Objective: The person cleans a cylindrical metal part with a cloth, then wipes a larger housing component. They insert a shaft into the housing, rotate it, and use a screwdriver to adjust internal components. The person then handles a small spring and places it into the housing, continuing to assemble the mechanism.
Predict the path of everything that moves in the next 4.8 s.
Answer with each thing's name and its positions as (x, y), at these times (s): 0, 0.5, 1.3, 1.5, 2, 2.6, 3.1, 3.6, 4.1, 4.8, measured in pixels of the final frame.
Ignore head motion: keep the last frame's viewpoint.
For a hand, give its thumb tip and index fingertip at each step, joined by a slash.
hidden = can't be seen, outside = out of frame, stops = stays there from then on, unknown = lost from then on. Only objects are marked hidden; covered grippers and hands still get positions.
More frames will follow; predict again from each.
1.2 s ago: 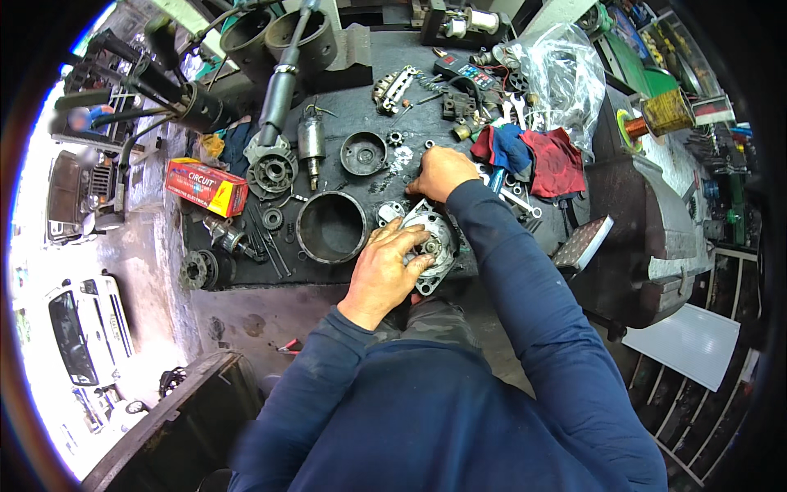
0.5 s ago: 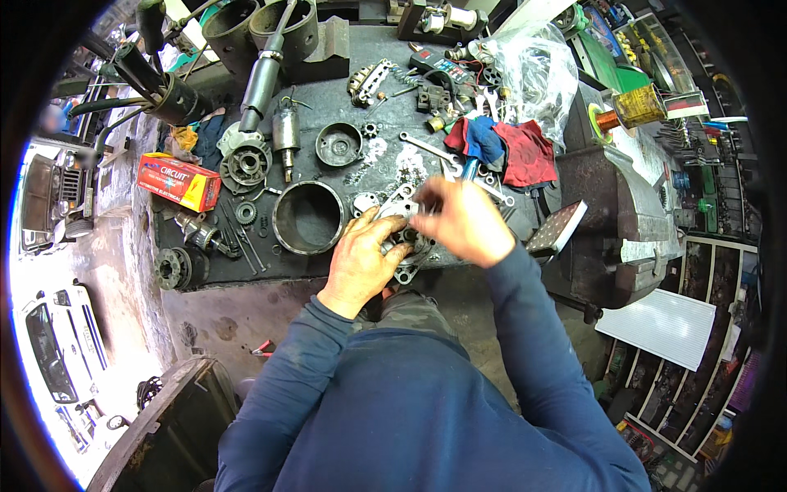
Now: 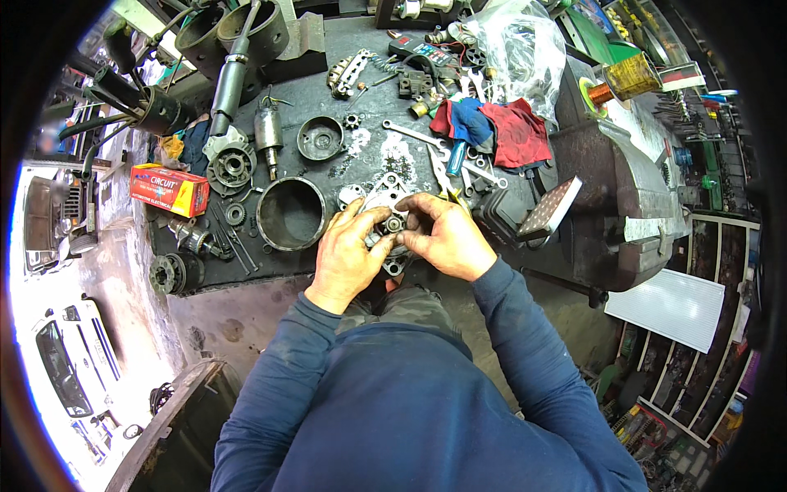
left hand: (390, 238)/(386, 213) (384, 241)/(378, 213) (356, 236)/(355, 212) (355, 238)/(352, 214) (373, 240)/(369, 217) (394, 236)/(388, 217) (397, 238)/(390, 216) (396, 234)/(390, 214) (395, 239)/(390, 224) (392, 239)/(393, 222)
right hand: (402, 240)/(401, 221) (393, 233)/(393, 220) (383, 234)/(381, 213) (379, 237)/(376, 214) (386, 173)/(385, 169) (371, 151)/(375, 147) (399, 223)/(406, 219) (405, 228)/(403, 219) (404, 227)/(402, 224) (397, 226)/(399, 226)

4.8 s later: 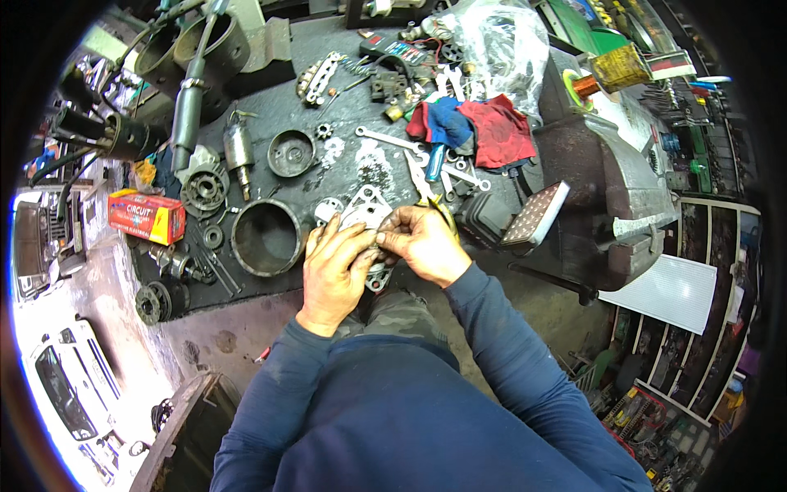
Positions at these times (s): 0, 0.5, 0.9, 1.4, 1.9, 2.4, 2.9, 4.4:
blue-handled screwdriver: (435, 161) (432, 160) (433, 218) (478, 267) (474, 214) (465, 221) (456, 228) (435, 218)
blue and red rag: (443, 123) (443, 123) (437, 151) stops
right hand: (377, 238)/(379, 237) (423, 172)/(437, 155) (441, 240)/(439, 217) (471, 275)/(499, 243) (459, 192)/(474, 188) (460, 185)/(475, 196) (442, 188)/(464, 199) (426, 217)/(463, 197)

